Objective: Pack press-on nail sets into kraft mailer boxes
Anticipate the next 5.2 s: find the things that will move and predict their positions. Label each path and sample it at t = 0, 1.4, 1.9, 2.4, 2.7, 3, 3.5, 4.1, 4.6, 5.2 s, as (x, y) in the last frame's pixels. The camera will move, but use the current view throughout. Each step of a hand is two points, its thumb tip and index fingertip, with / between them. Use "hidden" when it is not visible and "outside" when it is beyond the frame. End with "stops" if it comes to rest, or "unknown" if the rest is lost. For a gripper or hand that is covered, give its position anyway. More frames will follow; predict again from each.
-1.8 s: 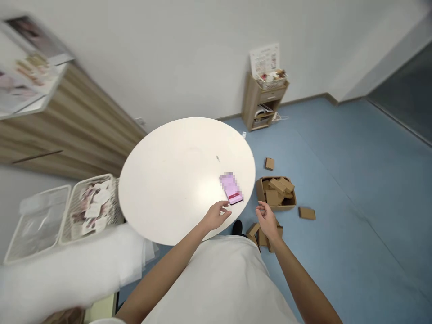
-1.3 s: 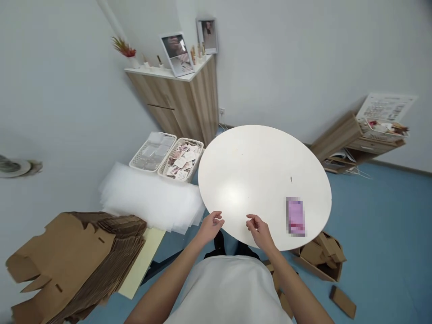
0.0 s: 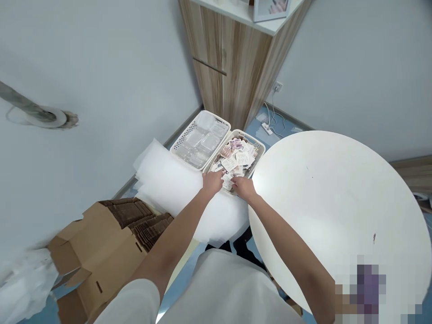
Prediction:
white card of pink press-on nails: (227, 183) (246, 186) (313, 257) (358, 298) (374, 306) (373, 309) (358, 310) (363, 311) (351, 298) (299, 244)
left hand: (222, 181)/(222, 177) (239, 187)/(238, 182) (305, 247)/(305, 245) (351, 289)/(343, 274) outside/(366, 304) (376, 320)/(368, 308) (366, 312)/(356, 301) outside/(362, 289) (341, 309)/(349, 281) (291, 252)/(298, 232)
right hand: (235, 186)/(232, 183) (256, 189)/(254, 190) (330, 269)/(321, 257) (371, 309)/(363, 306) (377, 317)/(370, 314) outside/(365, 314) outside/(372, 296) outside/(369, 294) (351, 313)/(358, 284) (304, 258)/(310, 237)

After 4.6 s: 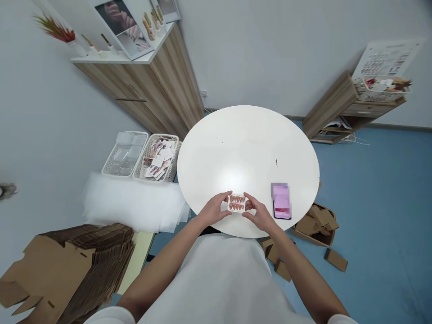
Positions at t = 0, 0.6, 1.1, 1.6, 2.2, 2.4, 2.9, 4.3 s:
white card of pink press-on nails: (237, 203) (205, 190) (191, 175) (190, 173) stops
left hand: (231, 213)/(233, 193) (202, 198)/(203, 182) (186, 182)/(189, 169) (183, 179)/(187, 168) (182, 180)/(183, 168) (183, 183)/(183, 171) (182, 183)/(181, 171) (119, 179)/(117, 171)
right hand: (243, 214)/(244, 193) (213, 197)/(212, 181) (196, 182)/(196, 169) (194, 179)/(194, 168) (193, 181)/(197, 170) (191, 182)/(196, 172) (189, 183)/(196, 174) (131, 172)/(131, 172)

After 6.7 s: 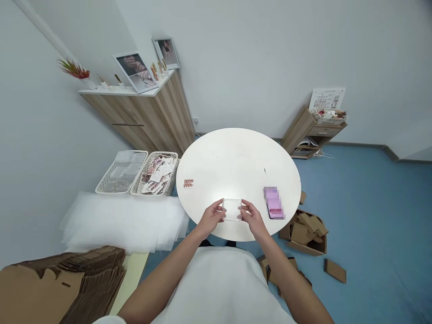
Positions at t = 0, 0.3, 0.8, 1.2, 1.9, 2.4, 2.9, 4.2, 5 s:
clear hinged plastic case: (232, 210) (236, 219) (230, 214) (228, 209) (235, 205) (245, 200) (247, 199) (246, 196) (243, 200)
left hand: (225, 212)/(224, 199) (228, 216)/(228, 205) (226, 201)/(228, 196) (222, 206)/(223, 201) (228, 202)/(227, 193) (237, 210)/(228, 188) (246, 211)/(244, 190) (245, 207)/(241, 186) (236, 205)/(236, 199)
right hand: (244, 208)/(242, 201) (246, 217)/(244, 211) (238, 213)/(237, 212) (236, 209)/(235, 209) (238, 220)/(239, 205) (250, 212)/(249, 200) (253, 212)/(250, 196) (252, 207)/(250, 192) (257, 187)/(247, 190)

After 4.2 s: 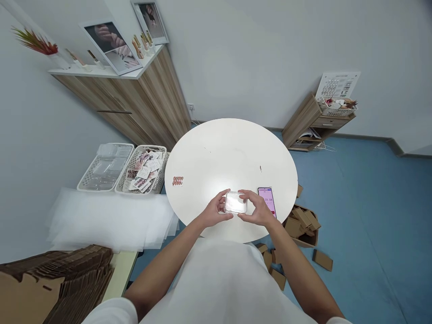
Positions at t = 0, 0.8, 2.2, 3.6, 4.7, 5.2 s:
left hand: (233, 217)/(231, 191) (225, 211)/(225, 203) (225, 211)/(223, 207) (215, 224)/(212, 218) (171, 196)/(171, 192) (169, 190)/(170, 181)
right hand: (241, 216)/(240, 199) (249, 193)/(238, 194) (240, 213)/(239, 208) (248, 227)/(246, 221) (188, 199)/(190, 194) (179, 187)/(183, 179)

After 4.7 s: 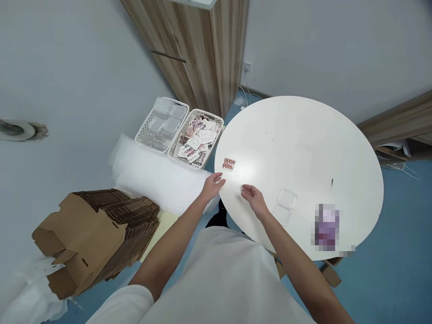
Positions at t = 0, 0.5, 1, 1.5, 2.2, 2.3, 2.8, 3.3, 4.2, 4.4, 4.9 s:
white card of pink press-on nails: (229, 165) (229, 165) (227, 164) (227, 168) (233, 178) (237, 181) (262, 211) (284, 228) (281, 216) stops
left hand: (224, 182)/(222, 175) (219, 173)/(220, 162) (220, 173)/(221, 162) (222, 167)/(223, 164) (228, 174)/(229, 173) (231, 178)/(232, 175) (257, 207)/(258, 198) (276, 236)/(282, 217) (273, 221)/(279, 207) stops
right hand: (243, 194)/(243, 187) (233, 174)/(237, 165) (230, 173)/(236, 165) (232, 173)/(237, 165) (236, 190)/(244, 174) (239, 195)/(248, 178) (268, 224)/(273, 205) (290, 241)/(294, 222) (285, 226)/(288, 211) stops

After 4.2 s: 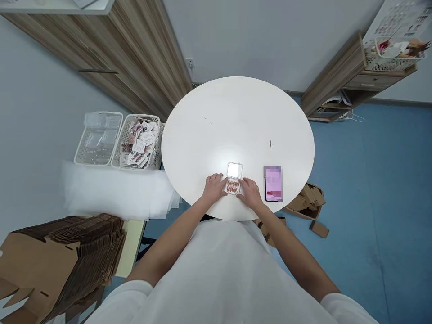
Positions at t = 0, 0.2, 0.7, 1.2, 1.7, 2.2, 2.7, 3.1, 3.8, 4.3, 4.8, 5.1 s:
white card of pink press-on nails: (233, 187) (233, 187) (233, 186) (233, 186) (232, 187) (233, 190) (236, 194) (237, 195) (239, 192) (237, 191) (238, 189) (229, 185)
clear hinged plastic case: (234, 178) (234, 178) (234, 178) (233, 178) (232, 180) (234, 184) (238, 187) (238, 187) (239, 191) (237, 190) (238, 188) (229, 185)
left hand: (227, 194)/(229, 180) (227, 193)/(230, 179) (227, 194)/(229, 179) (227, 193)/(224, 177) (225, 191)/(228, 186) (226, 194)/(226, 186) (229, 196)/(229, 189) (229, 198)/(229, 189) (230, 196)/(229, 188) (231, 195)/(229, 187) (231, 196)/(229, 192) (223, 192)/(222, 188)
right hand: (239, 195)/(239, 181) (239, 194)/(238, 180) (239, 194)/(239, 180) (240, 193)/(243, 177) (241, 192)/(240, 184) (241, 195)/(242, 187) (250, 182)/(247, 181) (248, 182)/(247, 177) (250, 189)/(248, 185) (247, 194)/(246, 187) (246, 193)/(246, 189) (236, 190)/(238, 182)

